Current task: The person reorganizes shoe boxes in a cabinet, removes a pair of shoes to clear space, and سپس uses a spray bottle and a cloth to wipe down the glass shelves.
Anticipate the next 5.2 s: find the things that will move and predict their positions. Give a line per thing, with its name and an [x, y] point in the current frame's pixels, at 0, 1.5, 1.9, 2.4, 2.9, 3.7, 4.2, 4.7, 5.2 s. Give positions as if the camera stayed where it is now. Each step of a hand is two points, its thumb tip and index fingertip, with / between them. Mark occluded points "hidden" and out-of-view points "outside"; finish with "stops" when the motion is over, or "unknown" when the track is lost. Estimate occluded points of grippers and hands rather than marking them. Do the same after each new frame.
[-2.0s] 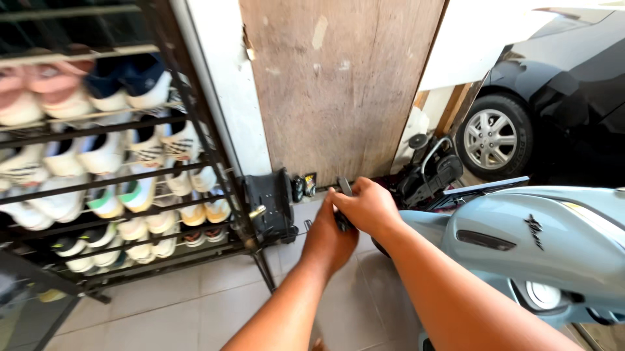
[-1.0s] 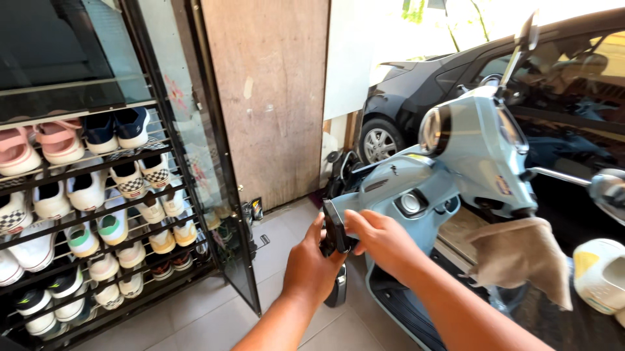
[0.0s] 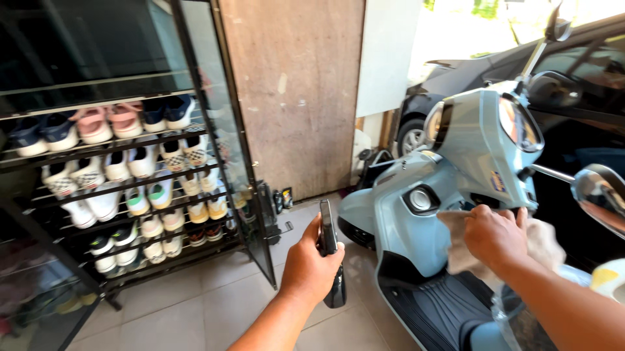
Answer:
black spray bottle: [332, 255] outside outside outside outside outside stops
gray-brown cleaning cloth: [503, 244] outside outside outside outside outside [10, 64] [43, 55] [51, 46]
left hand: [340, 245]/[323, 215] outside outside outside outside [3, 72]/outside [56, 78]/[72, 83] [54, 62]/[77, 65] [68, 63]/[71, 60]
right hand: [468, 217]/[473, 214] [0, 144]/[16, 154] [16, 93]/[25, 102] [29, 58]/[35, 66] [43, 53]/[50, 59] [44, 56]/[48, 61] [75, 43]/[77, 47] [103, 43]/[102, 40] [120, 55]/[120, 56]

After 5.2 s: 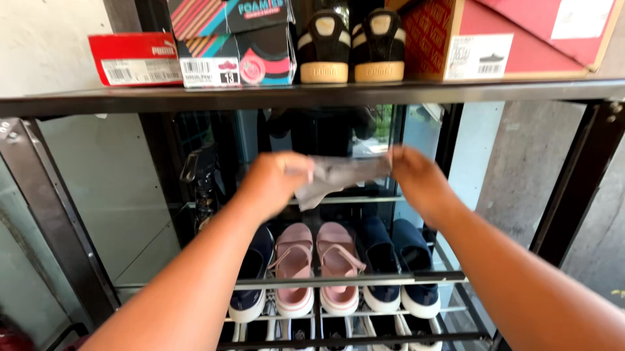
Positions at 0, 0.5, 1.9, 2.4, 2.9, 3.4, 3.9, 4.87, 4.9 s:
gray-brown cleaning cloth: [340, 176] [339, 228] [346, 243] [343, 244] [336, 239] [332, 230] [335, 230] [345, 235] [344, 235]
left hand: [310, 176]/[313, 169] [308, 233]/[301, 240] [322, 209]/[312, 215] [322, 229]/[314, 229] [300, 223]/[291, 214] [311, 267]/[307, 255] [312, 259]/[305, 253] [313, 211]/[305, 201] [317, 208]/[311, 200]
right hand: [390, 162]/[383, 161] [371, 263]/[372, 251] [359, 212]/[354, 209] [322, 204]/[323, 203] [315, 195]/[317, 185] [346, 266]/[353, 256] [366, 266]/[359, 254] [372, 220]/[378, 202] [370, 219]/[373, 201]

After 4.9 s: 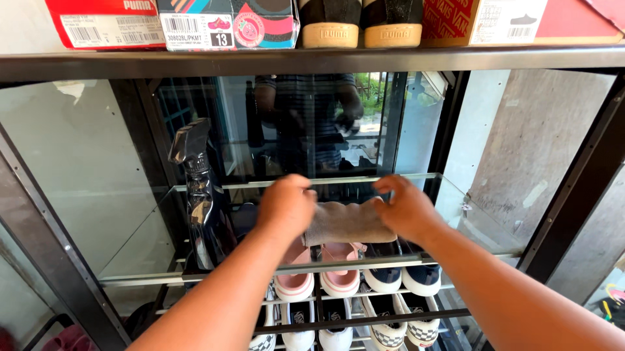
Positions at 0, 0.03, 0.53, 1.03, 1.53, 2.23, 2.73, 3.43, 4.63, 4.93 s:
black spray bottle: [202, 200] [202, 200] [202, 200] [202, 200] [202, 200] [202, 200] [202, 200] [202, 208] [363, 277] [353, 279]
gray-brown cleaning cloth: [347, 222] [346, 222] [339, 221] [346, 219] [348, 218] [345, 222] [336, 216] [321, 210] [495, 253] [491, 253]
left hand: [313, 197]/[303, 187] [317, 194]/[310, 186] [343, 229]/[325, 205] [316, 222]/[300, 212] [311, 223]/[297, 219] [330, 211]/[328, 204] [242, 198]/[214, 189] [224, 170]/[193, 159] [422, 214]/[409, 215] [409, 212]/[398, 214]
right hand: [375, 206]/[381, 186] [374, 205]/[376, 186] [358, 231]/[356, 209] [375, 222]/[395, 215] [378, 205]/[383, 214] [355, 210]/[373, 229] [338, 223]/[353, 227] [324, 206]/[335, 194] [504, 250]/[523, 244] [498, 249]/[515, 244]

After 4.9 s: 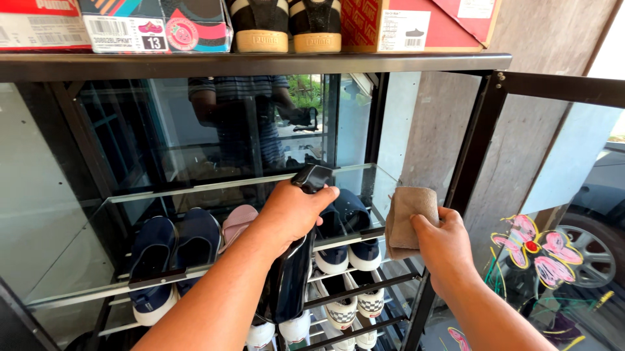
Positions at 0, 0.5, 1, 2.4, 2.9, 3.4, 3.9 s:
black spray bottle: [294, 253] [204, 275] [65, 334] [160, 288] [247, 248] [343, 200] [405, 168]
gray-brown cleaning cloth: [411, 220] [376, 208] [302, 198] [221, 197] [225, 171] [301, 153] [283, 193]
left hand: [339, 191]/[332, 195] [262, 201]/[257, 212] [153, 228]/[143, 239] [197, 195]/[218, 209] [258, 165]/[254, 173] [366, 156]/[318, 145] [270, 186]/[276, 177]
right hand: [415, 216]/[429, 211] [378, 204]/[394, 197] [304, 193]/[320, 183] [219, 196]/[221, 190] [260, 242]/[265, 198] [322, 228]/[352, 177] [393, 183]/[428, 147]

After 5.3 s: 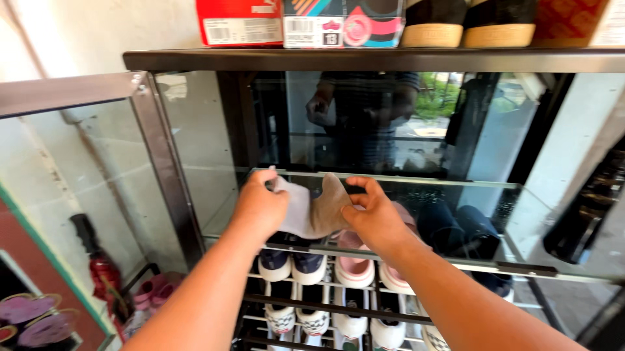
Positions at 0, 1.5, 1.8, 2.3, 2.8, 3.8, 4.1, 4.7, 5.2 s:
gray-brown cleaning cloth: [312, 208] [264, 191] [275, 177] [258, 202] [270, 191] [265, 208] [271, 210] [306, 217] [303, 200]
left hand: [282, 191]/[272, 173] [302, 189]/[255, 177] [303, 175]/[272, 165] [277, 200]/[259, 185] [292, 190]/[272, 177] [285, 206]/[272, 190] [308, 218]/[292, 198] [329, 221]/[315, 201] [326, 204]/[308, 187]
right hand: [344, 211]/[347, 187] [329, 211]/[335, 195] [334, 207]/[339, 193] [331, 211]/[336, 196] [333, 212]/[337, 196] [346, 211]/[347, 187] [384, 223]/[383, 203] [414, 221]/[410, 204] [415, 222]/[412, 208]

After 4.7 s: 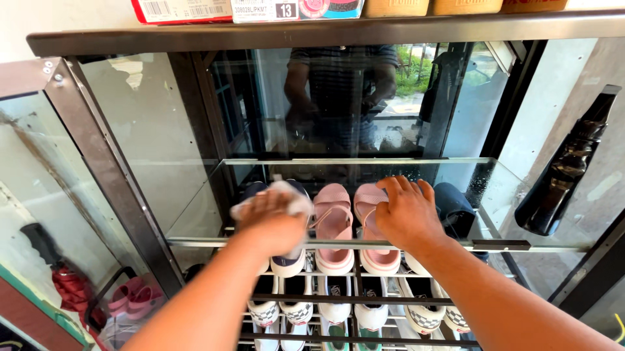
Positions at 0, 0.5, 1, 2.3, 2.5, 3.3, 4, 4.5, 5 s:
gray-brown cleaning cloth: [276, 207] [274, 189] [308, 170] [344, 201] [356, 194] [401, 185] [317, 205] [386, 205] [264, 204]
left hand: [301, 209]/[285, 189] [298, 191]/[279, 174] [335, 171]/[317, 159] [372, 209]/[348, 186] [383, 199]/[359, 177] [421, 204]/[417, 176] [343, 208]/[324, 186] [411, 213]/[397, 186] [289, 207]/[273, 186]
right hand: [388, 202]/[383, 185] [388, 203]/[385, 189] [389, 205]/[389, 184] [403, 205]/[403, 181] [433, 205]/[428, 183] [456, 204]/[455, 178] [453, 206]/[452, 181] [452, 206]/[450, 182] [412, 207]/[404, 186]

